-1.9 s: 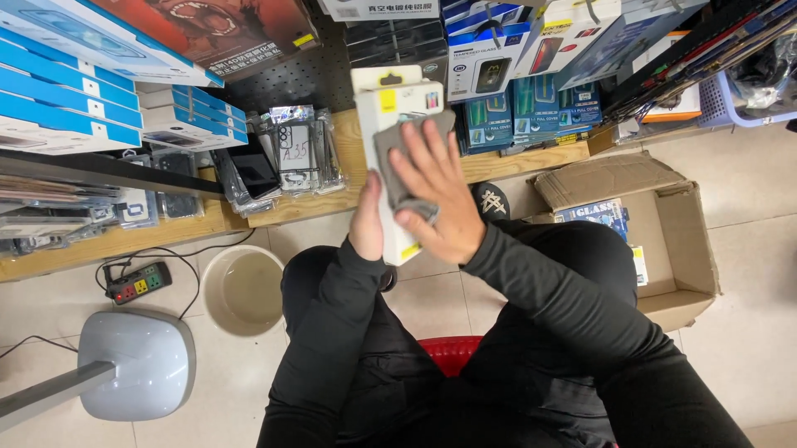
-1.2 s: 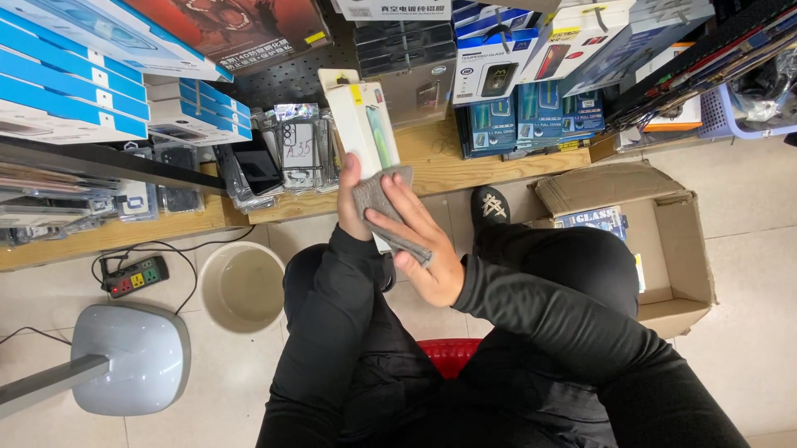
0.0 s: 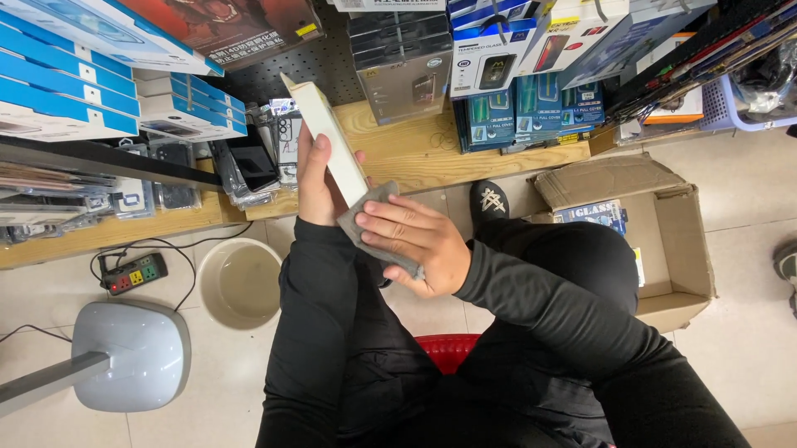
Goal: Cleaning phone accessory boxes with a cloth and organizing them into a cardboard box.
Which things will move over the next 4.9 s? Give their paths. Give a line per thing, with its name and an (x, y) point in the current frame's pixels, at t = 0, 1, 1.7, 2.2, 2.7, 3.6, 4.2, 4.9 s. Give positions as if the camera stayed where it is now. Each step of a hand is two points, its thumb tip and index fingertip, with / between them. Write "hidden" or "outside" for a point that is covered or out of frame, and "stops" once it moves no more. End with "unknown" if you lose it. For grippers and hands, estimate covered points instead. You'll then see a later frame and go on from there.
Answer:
white screen protector box: (334, 156) (417, 168) (312, 166) (333, 169) (325, 168) (362, 151) (413, 180) (384, 147)
gray cleaning cloth: (379, 227) (438, 139) (399, 232) (397, 214) (393, 212) (391, 206) (481, 143) (446, 177)
left hand: (325, 138)/(311, 112) (449, 201)/(393, 123) (262, 141)/(284, 136) (264, 170)/(296, 147) (265, 179)/(286, 157) (316, 164)/(356, 122) (399, 216)/(408, 136) (352, 158)/(313, 139)
right hand: (386, 276)/(358, 235) (439, 186)/(422, 121) (427, 244)/(382, 227) (405, 229)/(392, 174) (390, 258)/(374, 195) (369, 271)/(348, 221) (499, 115)/(480, 89) (421, 156)/(422, 134)

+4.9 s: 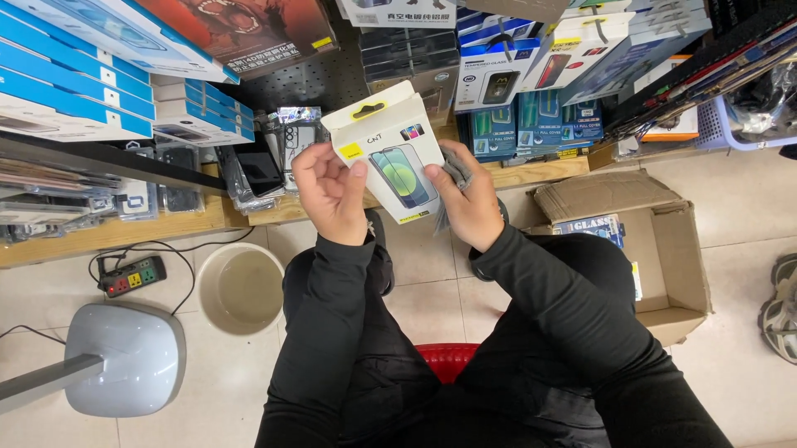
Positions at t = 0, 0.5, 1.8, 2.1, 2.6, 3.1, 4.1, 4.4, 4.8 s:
white screen protector box: (392, 156) (395, 157) (421, 161) (426, 179) (408, 175) (435, 163) (433, 163) (421, 180) (425, 169)
gray cleaning cloth: (451, 187) (459, 170) (471, 208) (470, 202) (491, 154) (421, 177) (434, 165) (447, 147) (427, 161)
left hand: (361, 165)/(324, 146) (381, 165)/(342, 152) (393, 167)/(377, 163) (412, 182)/(411, 155) (386, 171)/(385, 151) (415, 185)/(413, 160) (423, 190)/(413, 151) (427, 187)/(420, 144) (422, 184)/(420, 152)
right hand: (428, 166)/(429, 145) (460, 141)/(443, 117) (438, 175)/(444, 167) (445, 162)/(447, 144) (551, 98)/(507, 110) (414, 248)/(383, 183) (419, 234)/(395, 175) (426, 195)/(424, 134) (414, 222)/(393, 173)

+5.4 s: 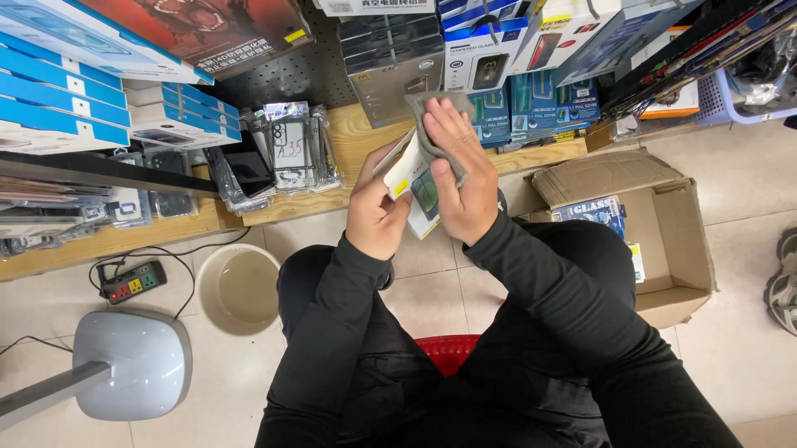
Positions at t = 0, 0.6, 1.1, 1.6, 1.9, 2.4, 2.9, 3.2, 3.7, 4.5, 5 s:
white screen protector box: (413, 180) (414, 176) (404, 172) (408, 179) (405, 181) (413, 158) (410, 152) (403, 176) (404, 177) (412, 156) (412, 152)
gray cleaning cloth: (441, 134) (443, 132) (421, 137) (432, 135) (433, 145) (408, 158) (401, 174) (422, 155) (431, 138) (408, 160) (398, 171)
left hand: (407, 189)/(409, 146) (406, 184)/(407, 144) (410, 184)/(405, 135) (403, 173)/(404, 145) (408, 168)/(395, 137) (417, 179)/(402, 154) (412, 177)/(404, 161) (408, 186)/(397, 161) (395, 184)/(388, 172) (402, 174)/(395, 148) (406, 180)/(402, 152)
right hand: (438, 160)/(423, 114) (444, 142)/(429, 102) (418, 191)/(404, 130) (443, 145)/(426, 108) (442, 191)/(411, 140) (402, 215)/(373, 177) (412, 234)/(372, 205) (432, 206)/(398, 165) (439, 178)/(413, 141) (403, 219)/(384, 162) (390, 237)/(368, 186)

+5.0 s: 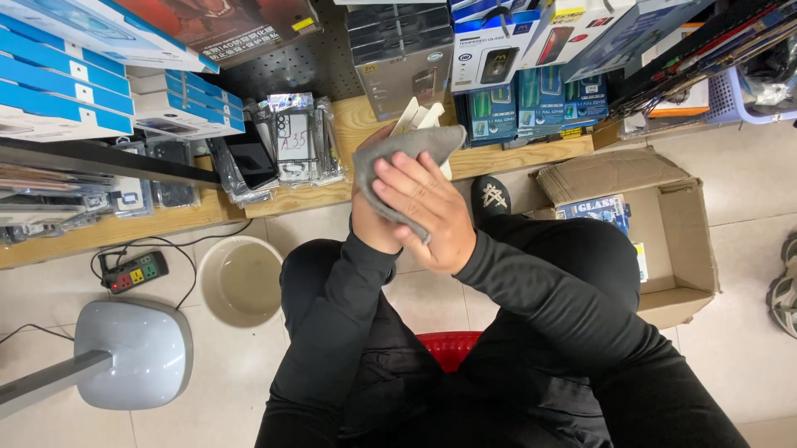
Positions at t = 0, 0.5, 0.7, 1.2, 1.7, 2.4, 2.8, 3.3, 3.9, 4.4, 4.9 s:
white screen protector box: (417, 149) (420, 168) (407, 165) (396, 146) (424, 148) (403, 158) (409, 146) (398, 144) (396, 138) (385, 158) (411, 180)
gray cleaning cloth: (403, 168) (460, 122) (462, 133) (403, 167) (411, 161) (434, 157) (412, 160) (430, 145) (426, 150) (417, 155) (461, 130)
left hand: (411, 177)/(407, 149) (409, 179)/(421, 153) (398, 173)/(396, 137) (395, 164)/(389, 130) (418, 173)/(412, 147) (393, 177)/(382, 156) (395, 181)/(388, 159) (404, 171)/(395, 130) (403, 173)/(398, 131) (394, 161)/(385, 133) (401, 168)/(388, 137)
right hand: (394, 235)/(372, 183) (475, 116)/(458, 97) (486, 143)/(459, 110) (410, 200)/(384, 164) (411, 209)/(382, 166) (476, 162)/(418, 149) (401, 214)/(380, 165) (415, 187)/(409, 135) (418, 176)/(411, 134) (403, 198)/(392, 153) (486, 125)/(453, 102)

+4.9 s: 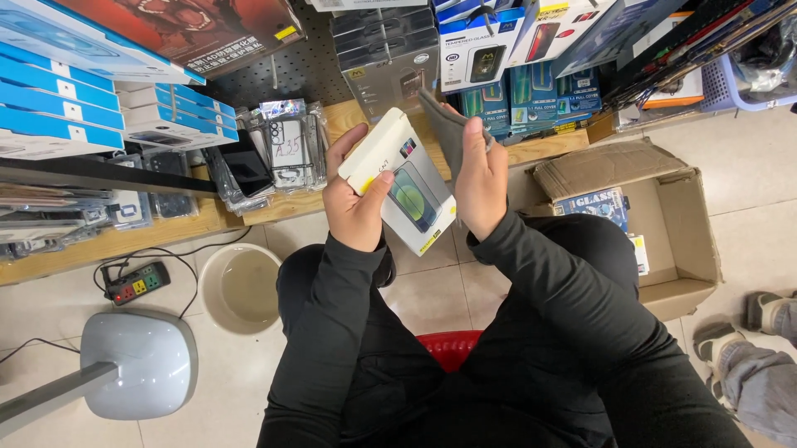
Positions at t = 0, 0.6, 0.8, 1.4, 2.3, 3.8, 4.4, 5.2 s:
white screen protector box: (401, 182) (397, 168) (400, 164) (403, 164) (413, 189) (416, 193) (398, 187) (398, 174)
gray cleaning cloth: (448, 131) (405, 162) (383, 183) (385, 187) (438, 126) (407, 176) (423, 147) (454, 142)
left hand: (390, 171)/(376, 140) (389, 171)/(385, 136) (388, 170)/(374, 134) (371, 169)/(365, 139) (409, 181)/(409, 148) (420, 188)/(408, 152) (394, 182)/(376, 132) (388, 179)/(396, 164)
right hand: (472, 124)/(439, 103) (387, 233)/(367, 176) (378, 249)/(349, 199) (375, 256)/(349, 207) (445, 125)/(429, 95) (409, 219)/(376, 189) (428, 183)/(404, 152) (476, 110)/(457, 103)

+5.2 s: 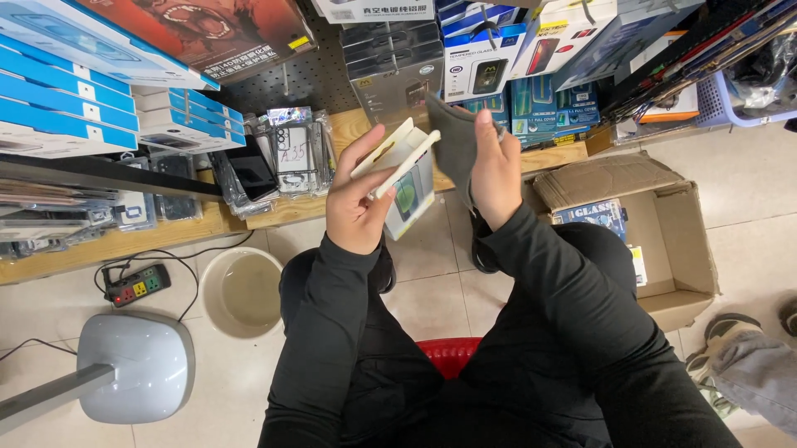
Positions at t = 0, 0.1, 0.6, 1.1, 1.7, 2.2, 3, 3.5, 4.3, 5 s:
white screen protector box: (403, 177) (399, 159) (393, 174) (400, 157) (420, 146) (411, 164) (415, 146) (424, 153) (409, 162) (412, 155)
gray cleaning cloth: (458, 147) (469, 138) (464, 189) (447, 186) (434, 190) (447, 194) (409, 142) (427, 147) (452, 221) (462, 196)
left hand: (394, 181)/(403, 167) (402, 179)/(409, 177) (399, 200)/(384, 200) (389, 179)/(378, 182) (403, 171)/(384, 171) (398, 173)/(389, 177) (392, 161)/(391, 167) (407, 169)/(403, 159) (402, 179)/(376, 143) (380, 190)/(360, 163)
right hand: (479, 116)/(461, 111) (501, 105)/(493, 119) (443, 139)/(430, 129) (436, 159)/(434, 133) (427, 166)/(418, 144) (428, 170)/(427, 133) (410, 192)/(392, 157) (419, 184)/(403, 154) (416, 188)/(413, 140) (438, 150)/(426, 131)

